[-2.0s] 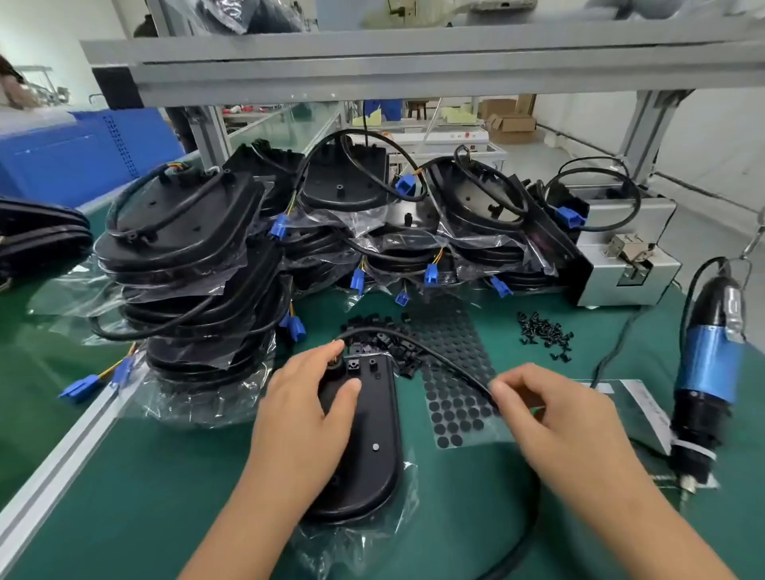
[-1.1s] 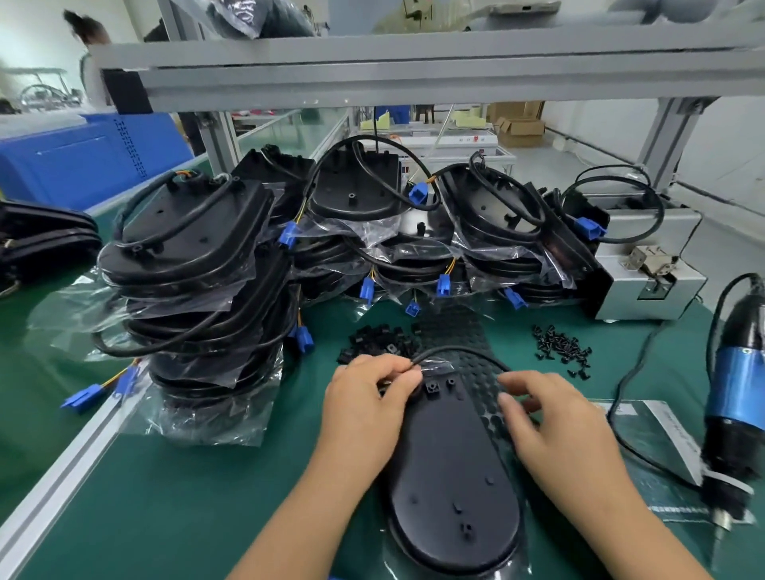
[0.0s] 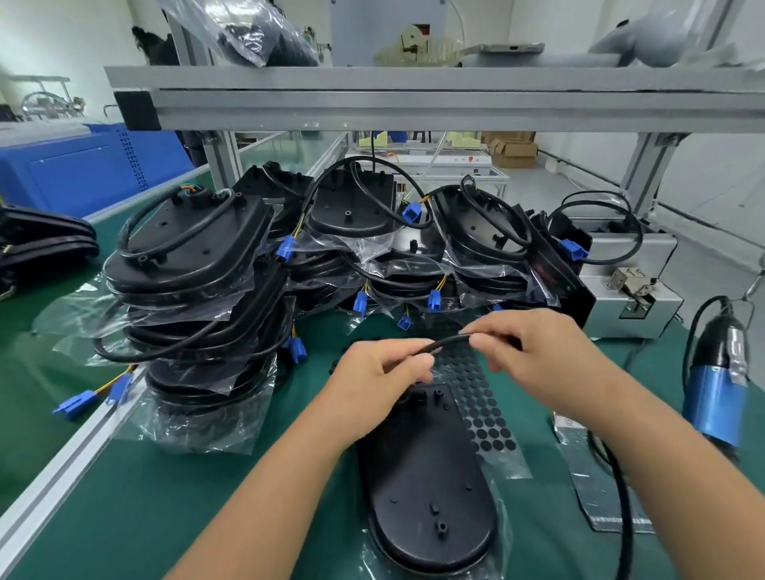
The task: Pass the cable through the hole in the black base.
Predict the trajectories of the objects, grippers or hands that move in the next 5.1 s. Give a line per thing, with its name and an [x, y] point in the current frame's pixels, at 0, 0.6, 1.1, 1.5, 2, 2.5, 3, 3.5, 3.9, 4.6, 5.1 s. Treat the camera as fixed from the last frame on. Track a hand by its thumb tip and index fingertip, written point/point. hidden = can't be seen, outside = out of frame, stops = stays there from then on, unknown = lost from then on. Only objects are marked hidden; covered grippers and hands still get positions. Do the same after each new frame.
black oval plastic base: [424, 476] [419, 456] [365, 462] stops
black cable with blue connector: [514, 342] [501, 266] [500, 286] [504, 292] [424, 212] [414, 243] [387, 277] [394, 277] [393, 279] [295, 122] [360, 227]
left hand: [432, 356]/[449, 349] [376, 325]/[405, 321] [377, 324]/[401, 320] [355, 321]/[374, 325] [348, 291]/[346, 267] [373, 232]/[372, 242] [351, 276]/[352, 259] [337, 267]/[338, 276] [343, 289]/[343, 295] [305, 242]/[326, 241] [281, 324]/[297, 332]
right hand: [471, 334]/[457, 337] [508, 271]/[489, 287] [520, 291]/[491, 303] [526, 301]/[534, 312] [510, 239]/[485, 259] [467, 278]/[456, 292] [413, 280]/[411, 294] [470, 297]/[473, 317] [547, 236]/[543, 258] outside [602, 164]/[581, 176]

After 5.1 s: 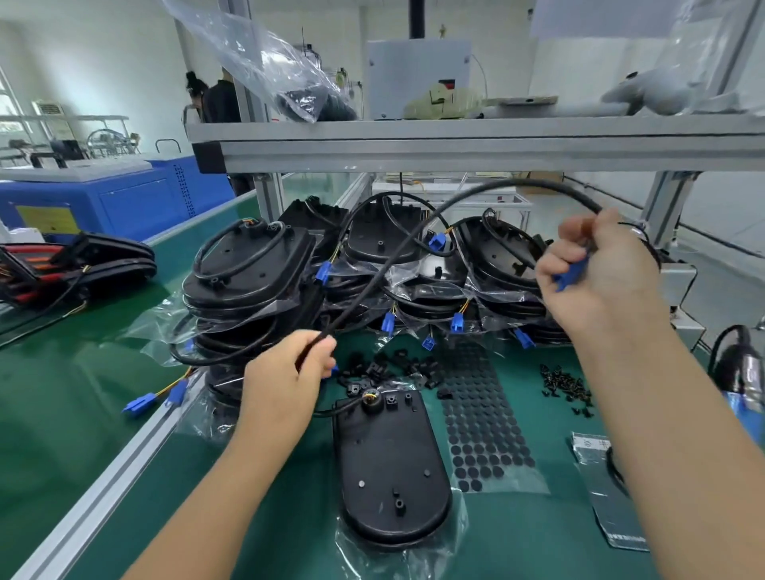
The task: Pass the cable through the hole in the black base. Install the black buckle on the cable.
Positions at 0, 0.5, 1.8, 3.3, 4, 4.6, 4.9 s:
black cable with blue connector: [394, 257] [395, 272] [569, 310] [571, 329] [574, 349] [561, 352] [548, 354]
left hand: [324, 339]/[337, 346] [349, 360]/[334, 371] [384, 387]/[388, 397] [408, 400]/[409, 399] [403, 382]/[411, 369] [410, 395]/[421, 384] [414, 408]/[428, 395]
right hand: [608, 205]/[587, 216] [535, 380]/[523, 395] [373, 349]/[377, 366] [415, 374]/[413, 367] [437, 426]/[438, 429] [434, 420]/[431, 414] [421, 407]/[426, 405]

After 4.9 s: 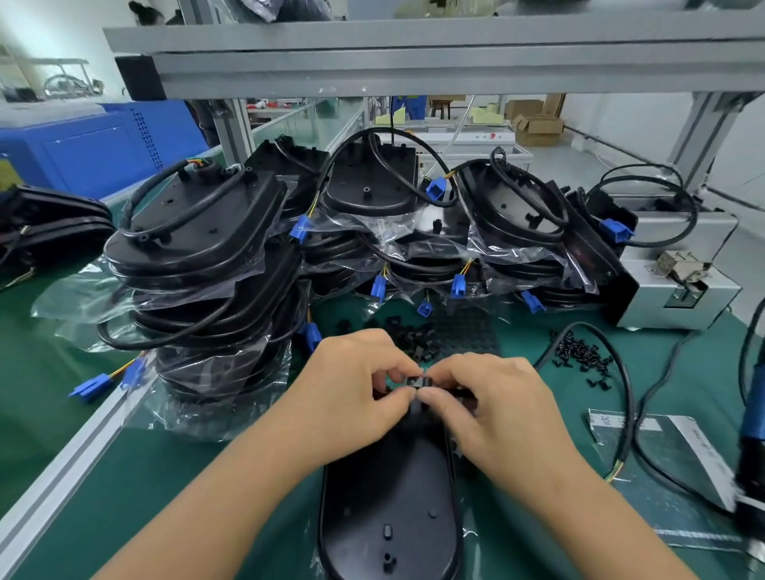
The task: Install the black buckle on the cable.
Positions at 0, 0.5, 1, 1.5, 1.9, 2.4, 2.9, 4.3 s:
black cable with blue connector: [578, 324] [584, 315] [588, 319] [588, 316] [584, 323] [572, 339] [557, 342] [560, 352]
small black buckle clip: [416, 381] [412, 355] [413, 372] [408, 364] [420, 376] [420, 371] [405, 370] [413, 399]
left hand: [409, 390]/[425, 375] [417, 364]/[433, 350] [416, 365]/[421, 360] [408, 354]/[410, 350] [419, 371]/[420, 365] [414, 367]/[412, 373] [403, 371]/[401, 378] [419, 398]/[413, 408]
right hand: [417, 390]/[424, 387] [429, 389]/[423, 374] [427, 390]/[424, 388] [430, 388]/[427, 385] [427, 384]/[425, 382] [429, 369]/[425, 372] [414, 360]/[408, 364] [561, 337]/[570, 335]

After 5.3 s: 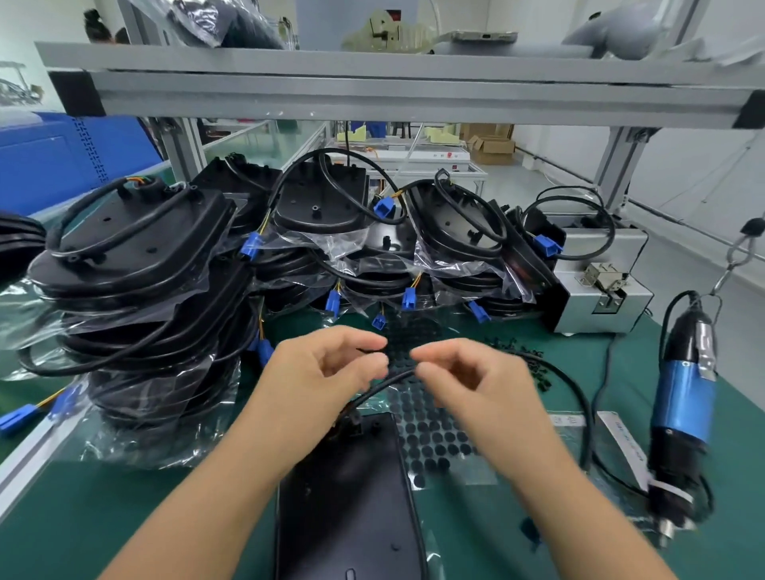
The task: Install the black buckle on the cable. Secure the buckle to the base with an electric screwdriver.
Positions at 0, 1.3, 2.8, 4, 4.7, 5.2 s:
black cable with blue connector: [538, 360] [532, 362] [451, 349] [495, 355] [452, 344] [452, 344]
small black buckle clip: hidden [374, 395] [352, 403] [370, 415] hidden hidden
blue and black electric screwdriver: [683, 413] [683, 413] [523, 315] [439, 371] [635, 332] [596, 329]
left hand: [384, 359]/[390, 343] [372, 383]/[379, 383] [347, 415]/[360, 406] [365, 411]/[375, 406] [494, 363]/[504, 367] [504, 365]/[505, 370]
right hand: [416, 369]/[408, 362] [682, 403]/[727, 395] [501, 296]/[498, 308] [396, 389]/[394, 390] [584, 323]/[596, 333] [548, 322]/[558, 332]

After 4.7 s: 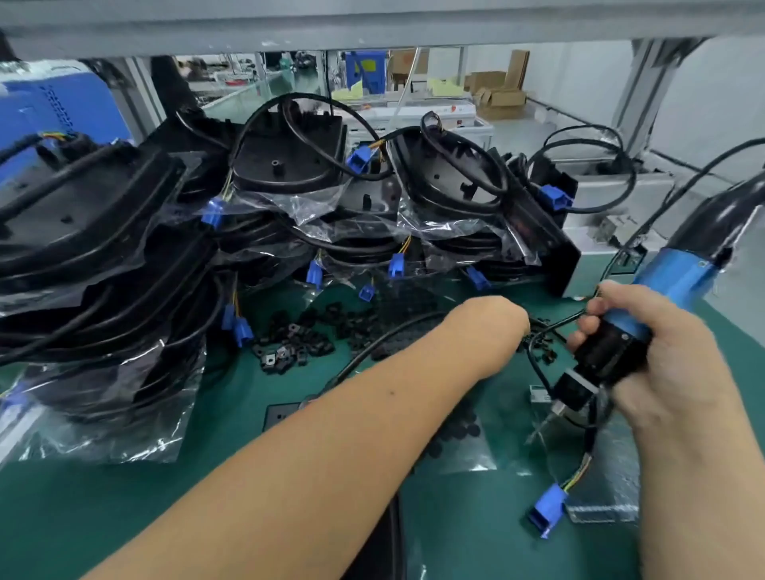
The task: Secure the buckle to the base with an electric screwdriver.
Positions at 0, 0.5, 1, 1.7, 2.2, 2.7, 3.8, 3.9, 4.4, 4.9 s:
black cable with blue connector: [436, 316] [436, 316] [436, 316] [520, 324] [487, 315] [497, 316] [496, 316] [497, 315] [491, 307] [485, 303]
blue and black electric screwdriver: [657, 293] [609, 292] [473, 327] [457, 316] [581, 295] [624, 316] [617, 336] stops
left hand: [491, 333]/[502, 336] [502, 335]/[504, 340] [330, 385]/[339, 385] [347, 394]/[359, 385] [343, 391]/[352, 390] [334, 382]/[349, 384] [324, 385]/[341, 372] [323, 390]/[340, 373] [317, 397]/[334, 385] [324, 403]/[328, 395]
right hand: [594, 284]/[609, 296] [551, 285]/[563, 296] [437, 342]/[435, 339] [416, 307]/[411, 323] [538, 263]/[550, 290] [587, 301]/[620, 329] [334, 374]/[350, 366] [331, 370]/[339, 373] [328, 365]/[337, 380] [326, 369]/[337, 387]

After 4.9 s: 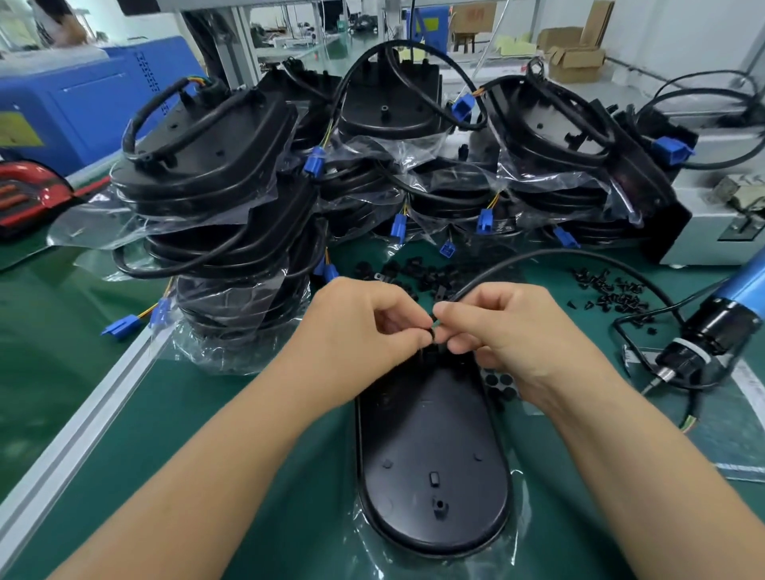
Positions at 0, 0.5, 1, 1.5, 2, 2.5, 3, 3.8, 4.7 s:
black cable with blue connector: [592, 255] [594, 247] [594, 274] [601, 277] [605, 274] [608, 274] [610, 276] [613, 279] [604, 281]
right hand: [431, 306]/[442, 322] [429, 307]/[436, 319] [435, 341]/[438, 336] [434, 346]/[443, 344] [436, 344]/[442, 344] [435, 345]/[442, 344] [437, 344]/[445, 345] stops

